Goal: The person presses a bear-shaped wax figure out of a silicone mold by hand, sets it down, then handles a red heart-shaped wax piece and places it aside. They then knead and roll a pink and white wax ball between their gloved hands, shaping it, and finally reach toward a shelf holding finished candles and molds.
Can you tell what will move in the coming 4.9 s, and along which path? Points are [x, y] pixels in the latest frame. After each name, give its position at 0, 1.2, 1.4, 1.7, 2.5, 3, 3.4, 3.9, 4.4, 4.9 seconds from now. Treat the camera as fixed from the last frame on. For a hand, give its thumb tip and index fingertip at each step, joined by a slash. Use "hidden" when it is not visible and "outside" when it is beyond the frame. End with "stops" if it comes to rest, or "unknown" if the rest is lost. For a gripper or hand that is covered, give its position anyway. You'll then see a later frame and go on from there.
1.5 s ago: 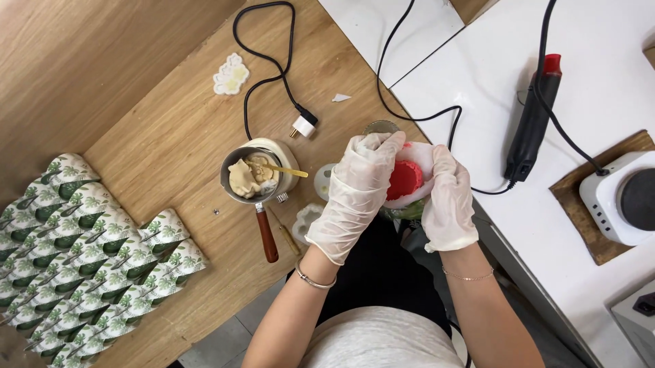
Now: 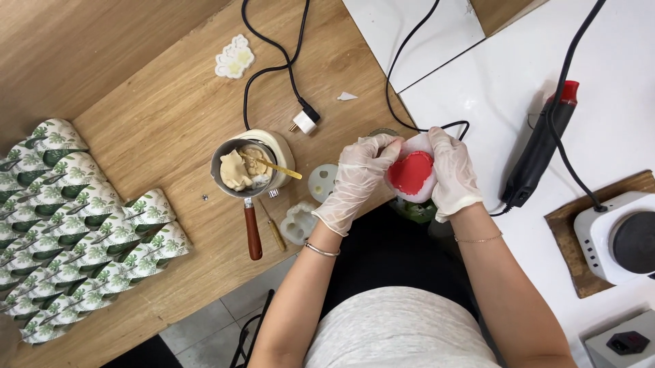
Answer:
left hand: [400, 144]/[398, 141] [398, 150]/[396, 148] [404, 156]/[403, 148] [401, 153]/[399, 147] [398, 150]/[399, 152] [396, 150]/[394, 142] [400, 156]/[401, 152] [399, 155]/[397, 153] [387, 150]/[384, 149] [402, 147]/[399, 146]
right hand: [437, 128]/[419, 140] [433, 126]/[423, 142] [432, 125]/[424, 142] [423, 130]/[421, 150] [420, 123]/[426, 144] [422, 122]/[424, 141] [426, 122]/[427, 138] [428, 124]/[423, 140] [437, 125]/[432, 140] [433, 120]/[433, 139]

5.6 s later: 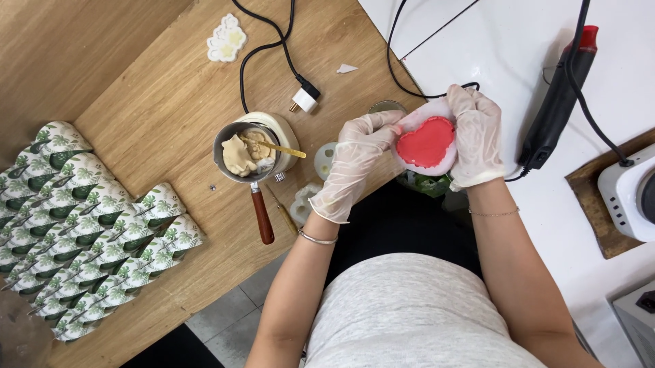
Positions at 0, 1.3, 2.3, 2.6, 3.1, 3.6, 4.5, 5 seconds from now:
pale pink silicone mold: [427, 137] [434, 129] [415, 121] [418, 118] [426, 114] [436, 106] [413, 115] [400, 133]
red wax heart: [426, 142] [434, 130] [405, 136] [410, 128] [419, 122] [397, 115] [344, 165] [243, 237]
left hand: [397, 127]/[404, 119] [400, 125]/[404, 114] [380, 105]/[384, 96] [381, 102]/[386, 96] [381, 101]/[385, 108] [406, 122]/[390, 83] [274, 149]/[331, 129] [254, 280]/[217, 208]
right hand: [455, 87]/[450, 109] [469, 79]/[461, 99] [456, 107]/[442, 107] [458, 109]/[447, 100] [472, 102]/[449, 93] [480, 95]/[460, 106] [438, 103]/[447, 85] [420, 122]/[411, 110]

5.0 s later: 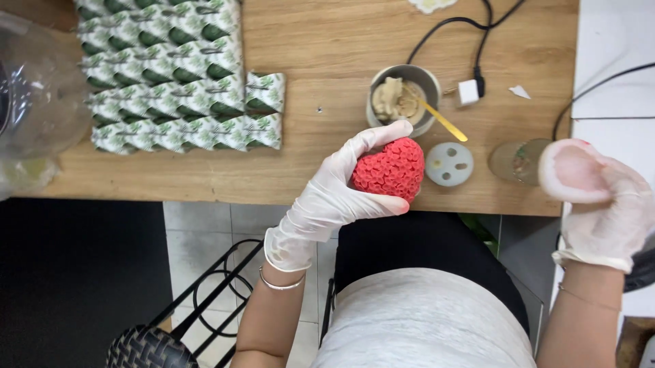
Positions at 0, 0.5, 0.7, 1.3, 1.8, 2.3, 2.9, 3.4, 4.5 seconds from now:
pale pink silicone mold: [573, 172] [563, 176] [562, 178] [557, 170] [568, 175] [562, 191] [553, 187] [550, 186] [547, 177]
red wax heart: [390, 171] [318, 137] [335, 143] [334, 135] [353, 140] [383, 147] stops
left hand: [406, 212]/[403, 128] [324, 162]/[327, 117] [336, 166]/[344, 128] [343, 153]/[332, 119] [389, 126]/[390, 112] [551, 182]/[570, 161] [545, 165]/[541, 155] stops
right hand: [608, 173]/[605, 157] [590, 173]/[587, 158] [591, 177]/[594, 163] [587, 176]/[599, 164] [609, 170]/[612, 163] [615, 179]/[627, 163] [586, 160]/[582, 151] [584, 157]/[585, 152] [575, 163]/[570, 153]

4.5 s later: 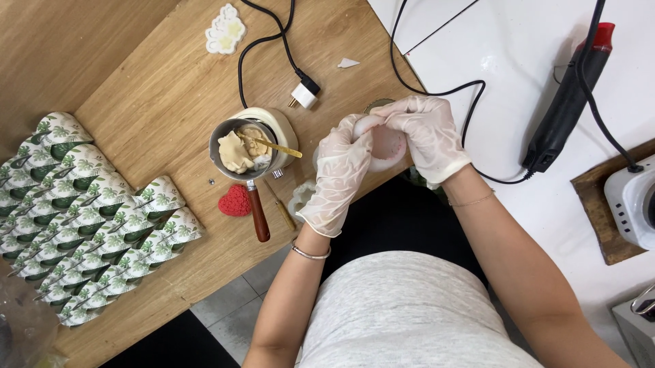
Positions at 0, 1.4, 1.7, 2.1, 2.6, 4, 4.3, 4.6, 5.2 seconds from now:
pale pink silicone mold: [381, 142] [380, 120] [373, 116] [382, 117] [386, 115] [382, 111] [370, 105] [362, 108] [388, 130]
left hand: [368, 133]/[370, 123] [381, 124]/[379, 100] [377, 111]/[359, 86] [379, 120]/[370, 78] [388, 116]/[378, 77] [370, 120]/[371, 89] [366, 112]/[361, 83] [358, 112]/[342, 76] [357, 102]/[367, 102]
right hand: [390, 120]/[382, 114] [381, 124]/[384, 113] [396, 117]/[381, 112] [385, 118]/[378, 129] [387, 119]/[382, 127] [387, 125]/[378, 126] [396, 124]/[391, 117] [402, 137]/[388, 117] [413, 104]/[404, 117]

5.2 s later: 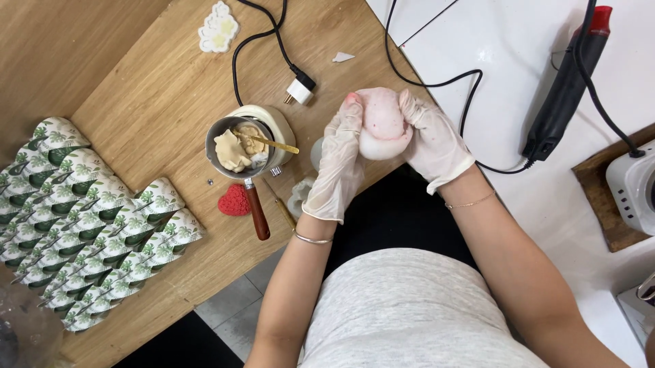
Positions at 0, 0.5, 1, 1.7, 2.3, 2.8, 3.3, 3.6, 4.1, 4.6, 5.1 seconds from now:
pale pink silicone mold: [382, 123] [374, 118] [374, 118] [382, 131] [379, 141] [382, 142] [375, 145] [372, 144] [369, 141] [368, 139] [374, 142]
left hand: [349, 96]/[360, 96] [338, 112]/[356, 92] [342, 110]/[361, 102] [337, 100]/[362, 105] [362, 99]/[368, 119] [375, 87]/[374, 124] [370, 87]/[364, 129] [370, 86]/[359, 132] [358, 89]/[357, 121] [346, 82]/[355, 121] [350, 79]/[358, 120]
right hand: [405, 95]/[397, 108] [419, 100]/[406, 88] [409, 111]/[406, 91] [411, 98]/[400, 85] [377, 129]/[381, 111] [385, 119]/[388, 118] [382, 123]/[382, 122] [386, 118]/[384, 118] [385, 118]/[386, 116] [388, 112]/[385, 111] [376, 117]/[377, 111]

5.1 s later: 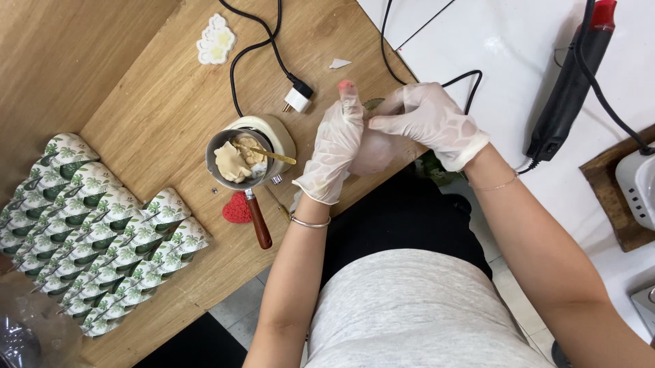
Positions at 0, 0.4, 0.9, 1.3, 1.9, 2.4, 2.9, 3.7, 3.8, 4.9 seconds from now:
pale pink silicone mold: [374, 146] [379, 149] [364, 135] [384, 135] [376, 139] [375, 141] [378, 140] [380, 132] [376, 132] [366, 143]
left hand: [348, 85]/[358, 124] [359, 89]/[369, 106] [291, 91]/[345, 103] [368, 110]/[368, 86] [364, 120]/[367, 124] [362, 121]/[367, 123] [359, 120]/[364, 128] [393, 137]/[388, 125] [393, 138]/[388, 130] [369, 127]/[369, 128]
right hand: [375, 122]/[377, 115] [379, 126]/[381, 122] [409, 98]/[387, 113] [400, 111]/[394, 112] [387, 117]/[383, 105] [389, 110]/[383, 107] [403, 97]/[393, 99] [402, 91]/[395, 88] [386, 111]/[388, 100] [382, 123]/[379, 124]

